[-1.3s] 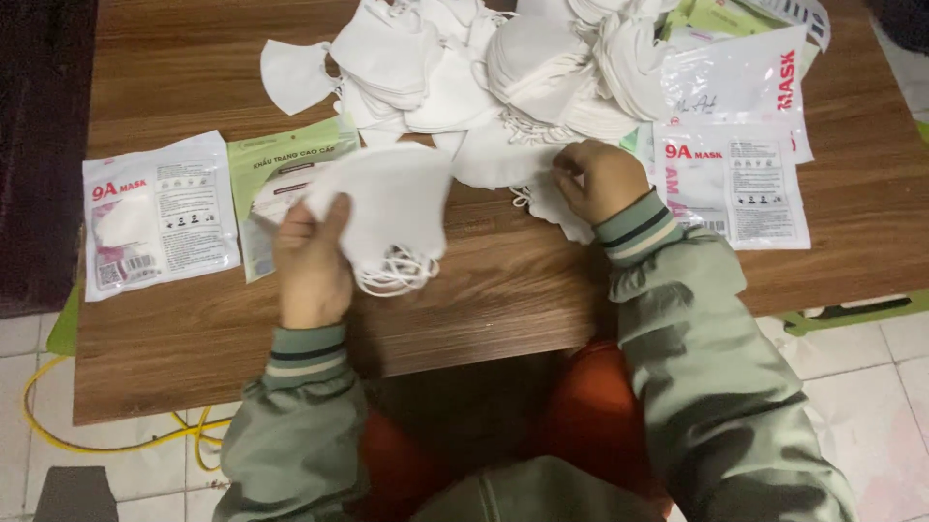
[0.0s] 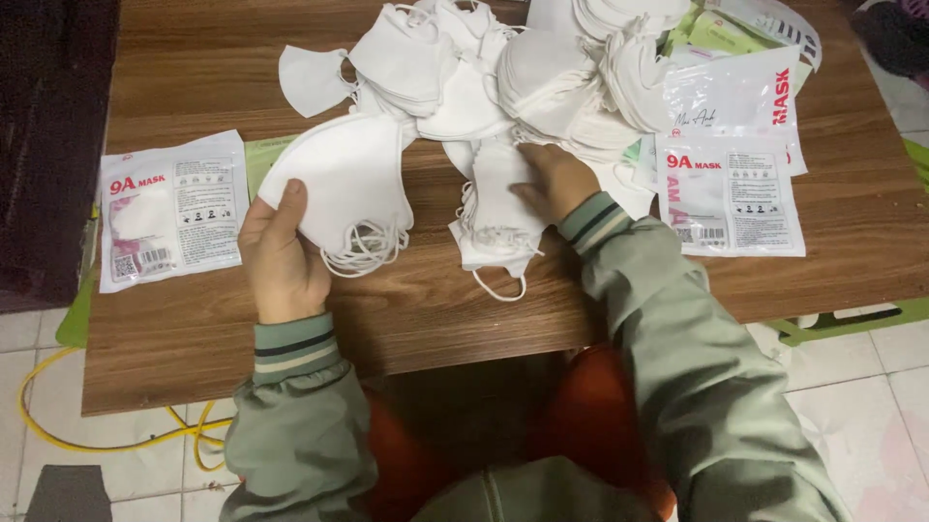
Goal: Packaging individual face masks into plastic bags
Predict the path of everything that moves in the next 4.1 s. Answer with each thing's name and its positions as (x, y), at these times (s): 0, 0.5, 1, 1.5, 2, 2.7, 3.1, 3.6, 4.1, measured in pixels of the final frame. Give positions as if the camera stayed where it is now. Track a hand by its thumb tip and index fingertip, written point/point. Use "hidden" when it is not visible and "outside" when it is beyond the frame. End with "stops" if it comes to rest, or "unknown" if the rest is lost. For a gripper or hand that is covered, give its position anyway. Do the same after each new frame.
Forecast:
thick stack of white face masks: (345, 186) (363, 197) (357, 193) (353, 191) (353, 192) (419, 225) (441, 235) (436, 242) (446, 242)
small bunch of white face masks: (499, 210) (494, 212) (494, 216) (489, 230) (482, 233) (501, 199) (504, 193) (506, 161) (506, 161)
single white folded face mask: hidden hidden hidden hidden hidden hidden (506, 160) (507, 198) (450, 230)
left hand: (295, 178)/(289, 166) (319, 182)/(313, 172) (313, 182)/(305, 172) (308, 181)/(302, 173) (305, 181)/(299, 171) (386, 204)/(382, 194) (412, 214)/(408, 194) (423, 213)/(428, 199) (418, 214)/(427, 212)
right hand: (518, 190)/(521, 147) (508, 204)/(516, 124) (519, 196)/(509, 164) (541, 162)/(514, 156) (486, 242)/(498, 183) (531, 177)/(530, 141) (536, 165)/(535, 158) (525, 181)/(532, 166) (518, 186)/(518, 165)

